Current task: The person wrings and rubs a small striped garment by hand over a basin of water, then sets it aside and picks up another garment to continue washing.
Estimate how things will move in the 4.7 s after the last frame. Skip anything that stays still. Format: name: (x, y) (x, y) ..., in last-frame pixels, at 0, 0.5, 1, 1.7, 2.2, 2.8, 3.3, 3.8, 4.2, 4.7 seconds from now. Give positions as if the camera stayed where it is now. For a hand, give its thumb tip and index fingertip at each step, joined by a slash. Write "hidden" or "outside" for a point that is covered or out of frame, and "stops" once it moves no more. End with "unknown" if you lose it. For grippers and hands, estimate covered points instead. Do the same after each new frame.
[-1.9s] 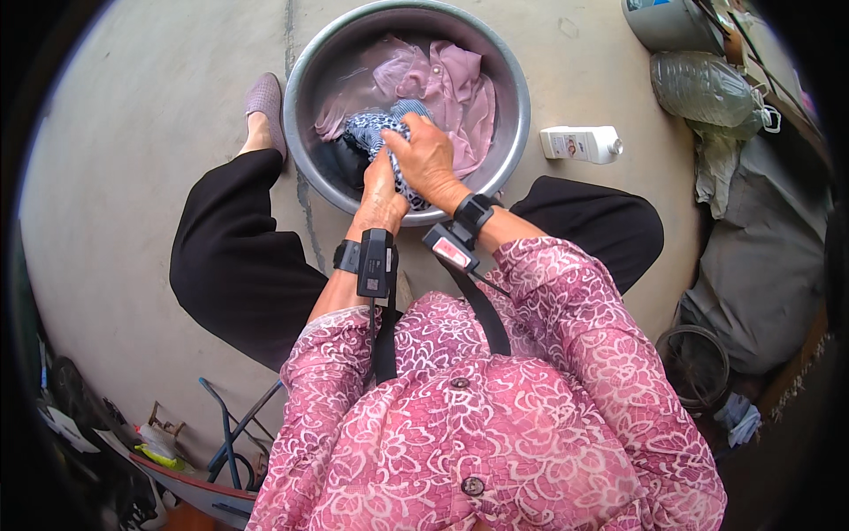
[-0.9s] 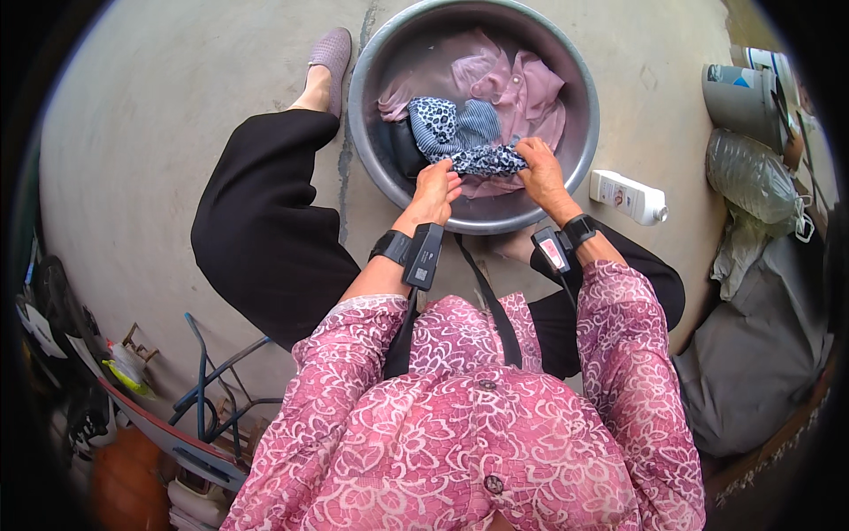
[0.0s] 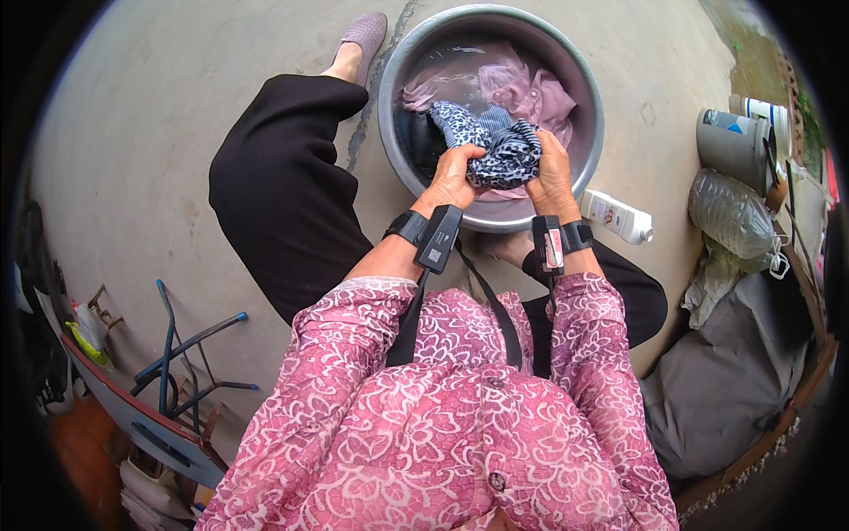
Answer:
blue leopard-print and striped garment: (494, 149) (476, 132) (477, 129) (473, 134) (468, 136) (487, 151) (484, 143) (471, 149) (493, 143) (500, 152)
left hand: (485, 145)/(490, 145) (472, 126)/(497, 144) (477, 122)/(495, 139) (461, 127)/(480, 141) (454, 127)/(480, 145) (463, 129)/(483, 127) (472, 138)/(481, 139) (456, 168)/(457, 168) (464, 127)/(479, 149) (482, 129)/(495, 130)
right hand: (532, 131)/(527, 123) (484, 148)/(495, 142) (489, 139)/(495, 130) (468, 145)/(485, 146) (456, 151)/(471, 152) (526, 173)/(530, 152) (505, 171)/(510, 149) (492, 187)/(488, 183) (541, 176)/(525, 155) (545, 168)/(541, 140)

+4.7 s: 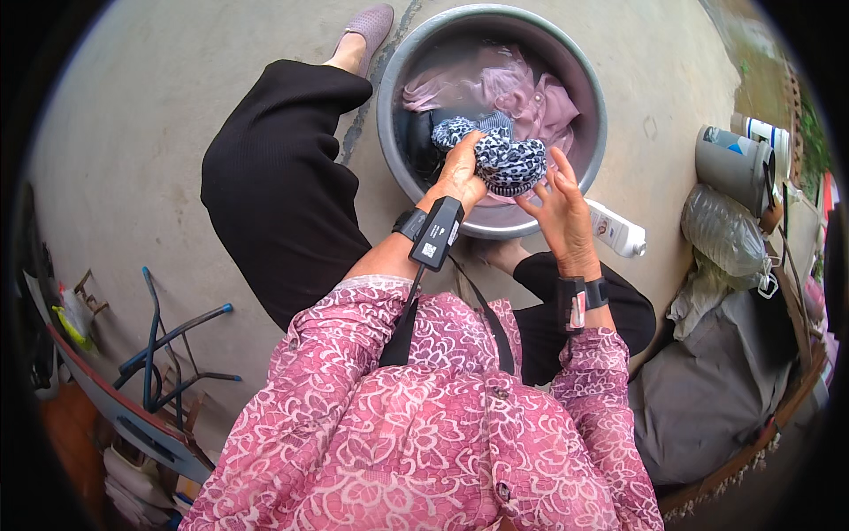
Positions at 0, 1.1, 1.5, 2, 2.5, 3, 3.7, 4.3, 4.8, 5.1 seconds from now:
blue leopard-print and striped garment: (501, 157) (478, 142) (497, 165) (525, 174) (509, 152) (519, 160) (567, 143) (556, 106) (599, 119) (601, 116)
left hand: (485, 132)/(498, 134) (484, 142)/(488, 152) (490, 132)/(501, 147) (520, 135)/(538, 146) (520, 120)/(523, 133) (532, 131)/(521, 131) (552, 149)/(563, 110) (562, 103)/(567, 75) (580, 57)/(553, 46) (602, 112)/(593, 97)
right hand: (547, 178)/(545, 149) (476, 172)/(490, 164) (507, 143)/(505, 147) (542, 177)/(563, 144) (539, 142)/(533, 139) (536, 143)/(514, 139) (587, 157)/(588, 119) (577, 148)/(585, 96) (615, 126)/(601, 111) (642, 116)/(615, 102)

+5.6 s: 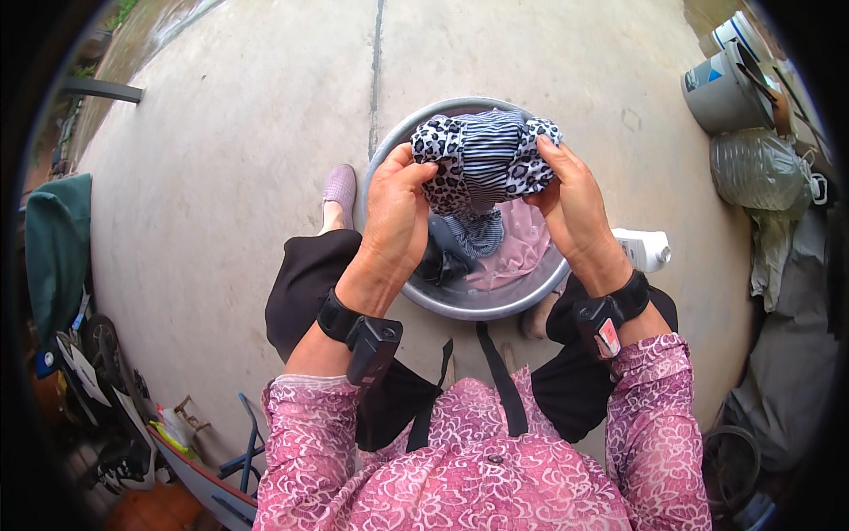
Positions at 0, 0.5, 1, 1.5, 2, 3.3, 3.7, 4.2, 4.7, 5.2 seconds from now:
blue leopard-print and striped garment: (483, 162) (492, 160) (493, 164) (480, 169) (493, 186) (504, 194) (503, 189) (502, 224) (513, 198) (516, 214)
left hand: (434, 165)/(440, 143) (454, 158)/(458, 146) (452, 154)/(443, 144) (440, 150)/(457, 145) (453, 165)/(460, 164) (478, 183)/(481, 174) (476, 189)/(479, 174) (407, 153)/(460, 150) (422, 154)/(465, 148) (418, 148)/(461, 144)
right hand: (547, 136)/(522, 133) (535, 171)/(528, 131) (531, 162)/(522, 128) (528, 167)/(515, 148) (532, 177)/(522, 168) (525, 171)/(517, 153) (519, 187)/(509, 147) (424, 179)/(433, 154) (444, 147)/(448, 137) (439, 151)/(449, 136)

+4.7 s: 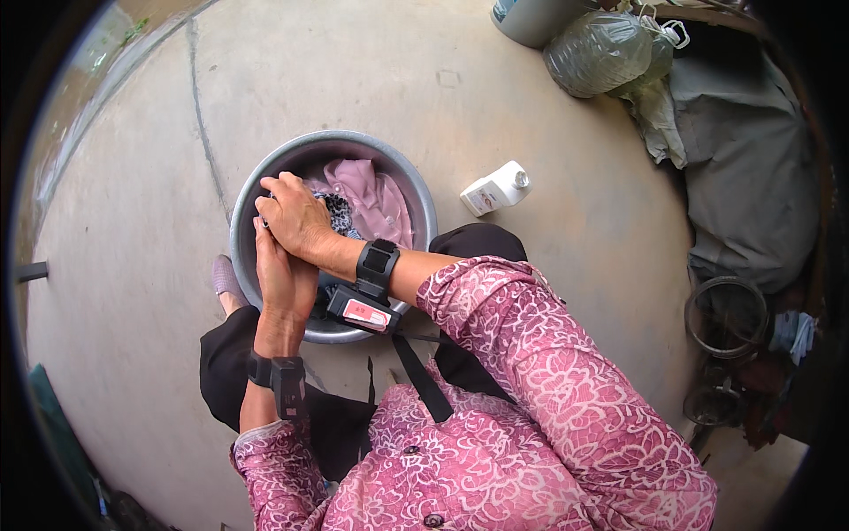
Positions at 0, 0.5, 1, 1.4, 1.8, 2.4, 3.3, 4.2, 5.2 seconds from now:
blue leopard-print and striped garment: (334, 216) (340, 228) (333, 234) (339, 231) (327, 222) (249, 259) (250, 246) (250, 250) (275, 227)
left hand: (246, 224)/(280, 199) (240, 223)/(274, 198) (224, 227)/(259, 204) (231, 230)/(268, 204) (243, 221)/(283, 194) (197, 226)/(232, 198) (207, 217)/(246, 193) (209, 219)/(254, 189) (223, 208)/(254, 198)
right hand: (254, 212)/(261, 200) (248, 218)/(257, 199) (244, 241)/(252, 214) (243, 231)/(252, 207) (254, 206)/(269, 191) (241, 272)/(244, 229) (246, 263)/(250, 221) (243, 264)/(238, 220) (277, 256)/(276, 252)

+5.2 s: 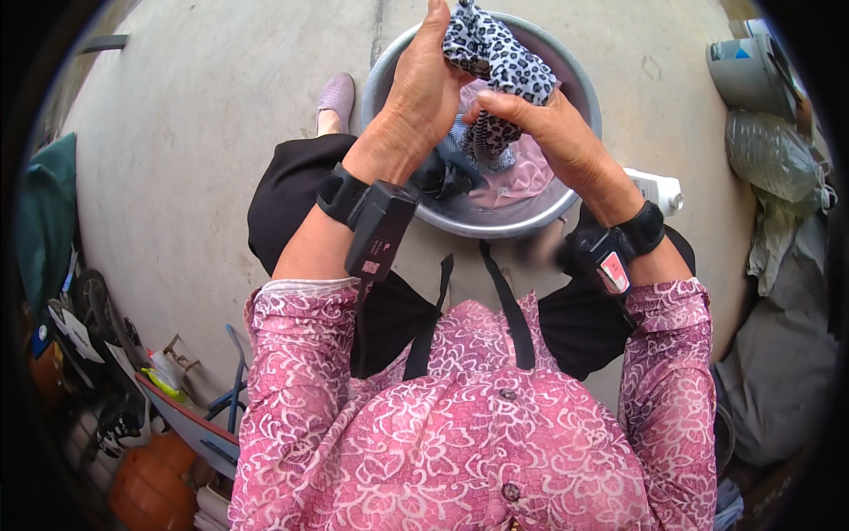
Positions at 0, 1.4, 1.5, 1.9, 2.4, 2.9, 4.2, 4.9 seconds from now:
blue leopard-print and striped garment: (499, 69) (529, 77) (529, 77) (499, 92) (467, 108) (475, 108) (495, 116) (535, 115)
left hand: (448, 10)/(485, 27) (453, 45)/(474, 77) (465, 68)/(486, 103) (471, 63)/(496, 61) (475, 63)/(495, 70) (477, 70)/(487, 80) (484, 71)/(486, 62) (519, 130)/(534, 117)
right hand: (488, 97)/(477, 94) (541, 48)/(533, 38) (542, 49)/(533, 35) (518, 83)/(525, 51) (469, 89)/(476, 76) (477, 112)/(473, 96) (526, 86)/(488, 102) (536, 105)/(520, 107)

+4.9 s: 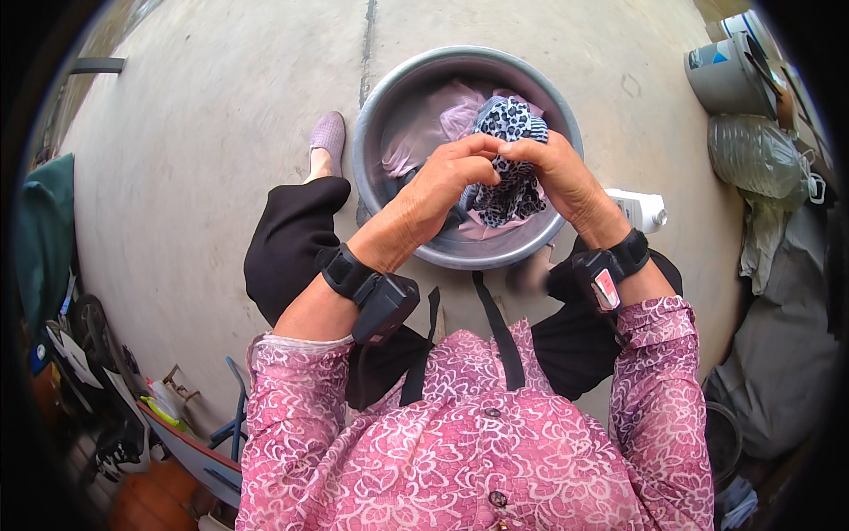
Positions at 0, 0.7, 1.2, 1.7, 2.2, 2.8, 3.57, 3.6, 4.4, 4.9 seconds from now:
blue leopard-print and striped garment: (509, 153) (471, 155) (480, 162) (475, 163) (493, 144) (476, 159) (474, 156) (467, 159) (488, 163) (473, 132)
left hand: (495, 169)/(509, 154) (463, 123)/(465, 120) (457, 122)/(463, 126) (467, 125)/(480, 131) (463, 119)/(478, 117) (422, 113)/(470, 122) (452, 113)/(474, 123) (446, 113)/(468, 125) (457, 109)/(481, 116) (450, 109)/(477, 102)
right hand: (511, 143)/(496, 145) (490, 212)/(486, 187) (487, 168)/(489, 126) (462, 147)/(477, 145) (507, 110)/(508, 105) (484, 181)/(466, 135) (463, 145)/(476, 136) (453, 158)/(467, 146) (490, 122)/(502, 113) (519, 102)/(498, 125)

